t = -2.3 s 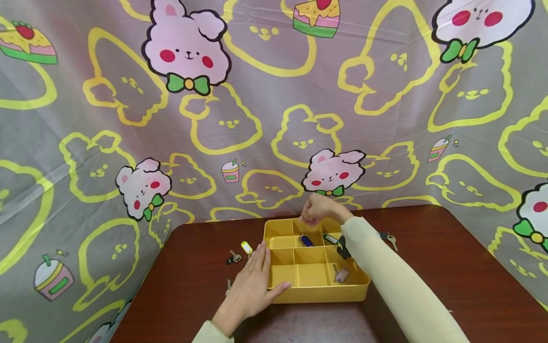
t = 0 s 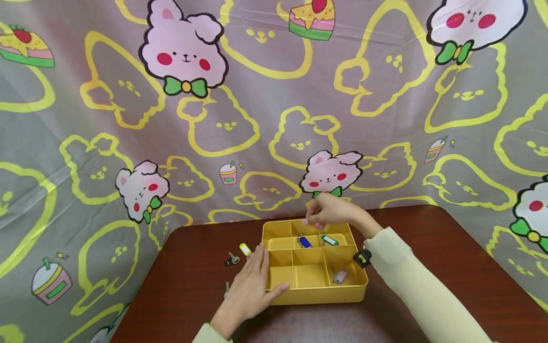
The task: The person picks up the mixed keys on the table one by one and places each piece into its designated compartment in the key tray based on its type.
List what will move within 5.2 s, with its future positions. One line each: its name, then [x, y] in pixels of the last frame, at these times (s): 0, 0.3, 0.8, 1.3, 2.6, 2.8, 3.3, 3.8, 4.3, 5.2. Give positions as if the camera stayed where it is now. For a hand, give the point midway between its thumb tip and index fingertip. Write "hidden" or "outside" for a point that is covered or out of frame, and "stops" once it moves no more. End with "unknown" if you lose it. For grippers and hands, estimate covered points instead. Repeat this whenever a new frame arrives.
right hand: [306, 225] [311, 226] [321, 230] [333, 231] [356, 230] [360, 229] [370, 229] [378, 229] [383, 230] [385, 231]

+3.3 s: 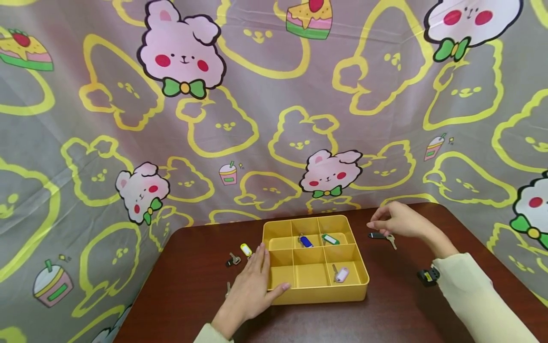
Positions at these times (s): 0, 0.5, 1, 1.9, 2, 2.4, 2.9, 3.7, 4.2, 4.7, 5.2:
right hand: [370, 228] [378, 228] [383, 229] [386, 230] [386, 231] [386, 232] [385, 233] stops

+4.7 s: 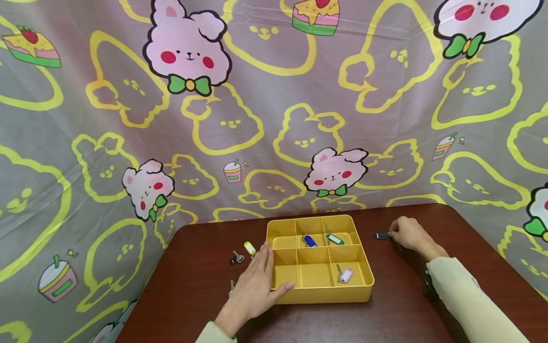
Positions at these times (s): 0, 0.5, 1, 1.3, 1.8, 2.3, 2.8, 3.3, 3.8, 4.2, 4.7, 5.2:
key with black tag: [384, 235] [384, 237] [386, 240] [387, 240] [388, 237] [382, 231] [381, 228] [379, 226] [377, 223] [374, 220] [372, 217] [364, 216]
right hand: [391, 237] [390, 237] [390, 237] [391, 236] [389, 229] [384, 223] [382, 220] [380, 216] [378, 214] [376, 210] [373, 206] [364, 205]

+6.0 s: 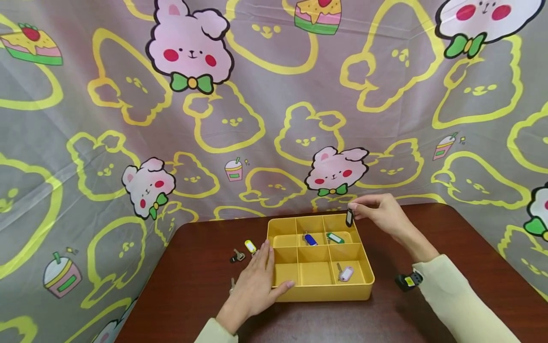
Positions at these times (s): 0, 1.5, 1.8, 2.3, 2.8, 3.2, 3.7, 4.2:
key with black tag: [349, 218] [322, 230] [318, 233] [311, 238] [311, 245] [309, 250] [308, 255] [308, 259]
right hand: [350, 206] [319, 219] [315, 222] [310, 227] [308, 236] [307, 241] [305, 247] [306, 252]

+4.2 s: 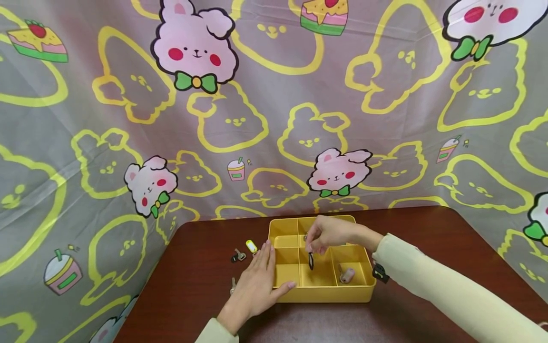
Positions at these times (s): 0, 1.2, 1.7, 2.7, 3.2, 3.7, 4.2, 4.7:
key with black tag: [311, 260] [308, 272] [317, 279] stops
right hand: [309, 253] [310, 264] [309, 263] [308, 260] [310, 264] [317, 258] [326, 257] [331, 260]

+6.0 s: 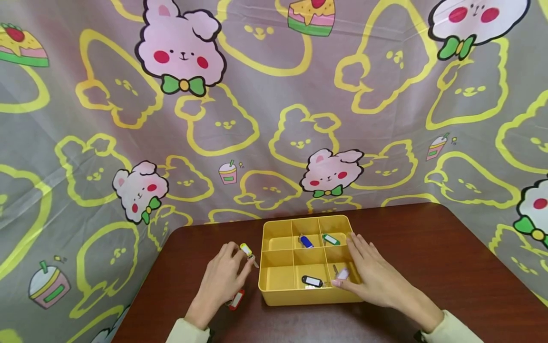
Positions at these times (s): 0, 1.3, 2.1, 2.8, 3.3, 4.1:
key with red tag: [235, 300] [235, 300] [235, 300] [235, 300] [244, 303] [247, 300]
left hand: [249, 261] [242, 275] [240, 284] [236, 296] [234, 299] [232, 302]

